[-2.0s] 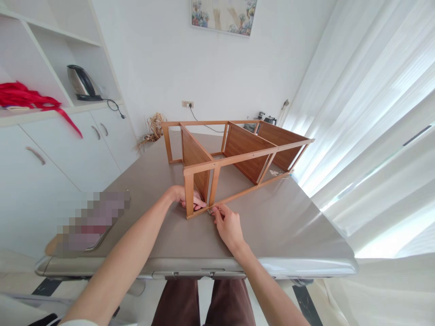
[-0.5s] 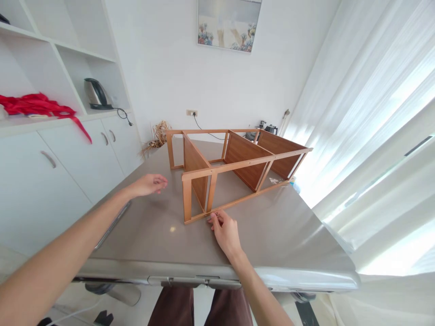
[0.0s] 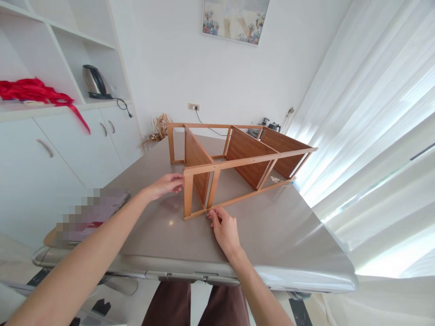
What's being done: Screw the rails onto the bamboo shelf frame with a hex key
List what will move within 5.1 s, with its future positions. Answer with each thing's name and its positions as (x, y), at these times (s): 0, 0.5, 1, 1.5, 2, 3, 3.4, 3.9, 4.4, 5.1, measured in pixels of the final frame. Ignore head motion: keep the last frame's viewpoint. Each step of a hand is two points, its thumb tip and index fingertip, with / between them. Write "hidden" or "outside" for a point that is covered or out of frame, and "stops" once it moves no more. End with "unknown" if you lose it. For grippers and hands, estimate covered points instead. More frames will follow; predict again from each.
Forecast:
small metal hex key: (209, 213) (209, 213) (209, 213) (207, 213) hidden hidden (204, 211) (229, 133) (215, 134) (212, 139)
small silver screw: hidden hidden hidden hidden hidden hidden hidden (206, 144) (206, 135) (206, 139)
left hand: (187, 182)/(186, 183) (190, 148)/(189, 151) (215, 161)/(215, 163) (216, 170)/(218, 175) (213, 178)/(215, 186) (208, 184)/(208, 189) (212, 163)/(212, 163) (201, 143)/(200, 143) (203, 132)/(199, 133) (204, 136)/(203, 136)
right hand: (213, 211)/(209, 218) (214, 209)/(211, 217) (213, 207)/(209, 216) (212, 211)/(208, 217) (213, 208)/(210, 217) (210, 214)/(207, 217) (209, 214)/(205, 218) (227, 138)/(234, 125) (224, 136)/(225, 130) (221, 136)/(220, 136)

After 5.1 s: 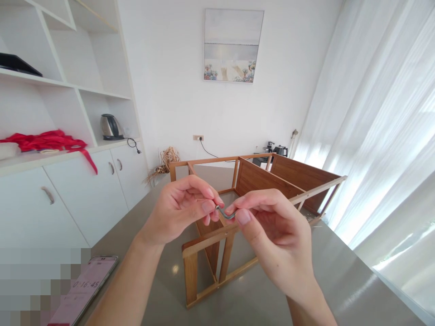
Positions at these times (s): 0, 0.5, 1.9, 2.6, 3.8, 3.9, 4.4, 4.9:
small metal hex key: (226, 216) (226, 214) (239, 249) (238, 246) (238, 247) (238, 248) (237, 250) (234, 251)
left hand: (213, 204)/(211, 201) (216, 203)/(213, 201) (223, 242)/(241, 235) (225, 241)/(242, 231) (226, 235)/(234, 246) stops
right hand: (239, 210)/(238, 211) (237, 207)/(238, 209) (249, 249)/(244, 253) (250, 248)/(241, 249) (249, 246)/(244, 249) (247, 248)/(242, 247) (248, 250)/(243, 250) (232, 260)/(227, 268)

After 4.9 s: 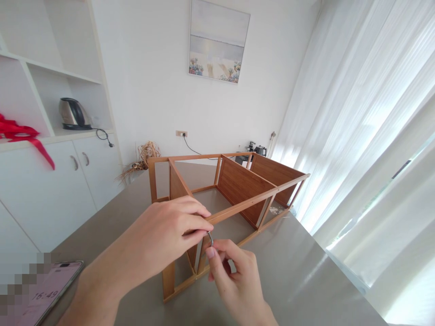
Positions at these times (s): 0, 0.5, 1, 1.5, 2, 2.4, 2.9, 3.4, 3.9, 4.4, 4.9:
right hand: (208, 250)/(204, 258) (213, 253)/(210, 262) (219, 247)/(215, 257) (220, 247)/(216, 249) (228, 241)/(226, 244) (226, 239)/(227, 244) (228, 237)/(228, 245) (227, 240)/(226, 248) (225, 240)/(227, 242) (225, 238)/(232, 250) (222, 248)/(224, 262)

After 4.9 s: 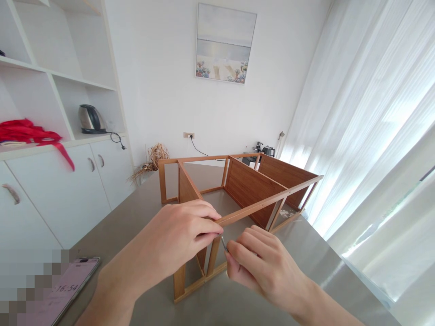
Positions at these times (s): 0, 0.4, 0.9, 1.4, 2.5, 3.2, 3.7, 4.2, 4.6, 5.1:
right hand: (233, 251)/(235, 267) (238, 229)/(225, 226) (239, 243)/(230, 246) (239, 243)/(230, 247) (245, 236)/(227, 241) (245, 234)/(225, 238) (245, 235)/(224, 238) (246, 235)/(220, 238) (237, 241)/(226, 244) (232, 249)/(233, 259)

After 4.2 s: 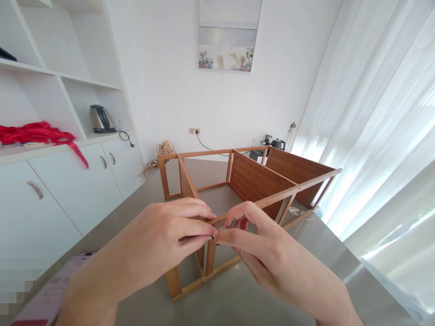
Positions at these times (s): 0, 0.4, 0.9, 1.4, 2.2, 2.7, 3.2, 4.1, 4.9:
right hand: (241, 240)/(209, 243) (231, 247)/(218, 249) (226, 254)/(227, 265) (225, 256)/(222, 266) (229, 251)/(221, 261) (223, 258)/(223, 263) (231, 249)/(226, 257) (233, 249)/(223, 249) (223, 255)/(226, 265)

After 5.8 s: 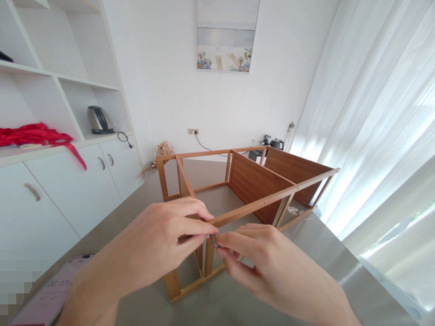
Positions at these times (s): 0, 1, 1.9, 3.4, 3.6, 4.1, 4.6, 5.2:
left hand: (206, 229)/(217, 238) (198, 229)/(205, 229) (200, 230)/(207, 229) (202, 231)/(205, 236) (202, 230)/(206, 234) (201, 230)/(206, 235) (200, 229)/(205, 235) (202, 230)/(208, 232)
right hand: (226, 252)/(231, 265) (225, 252)/(227, 267) (224, 251)/(224, 265) (234, 247)/(228, 252) (243, 245)/(226, 248) (234, 247)/(236, 269) (220, 261)/(229, 279) (246, 244)/(232, 254)

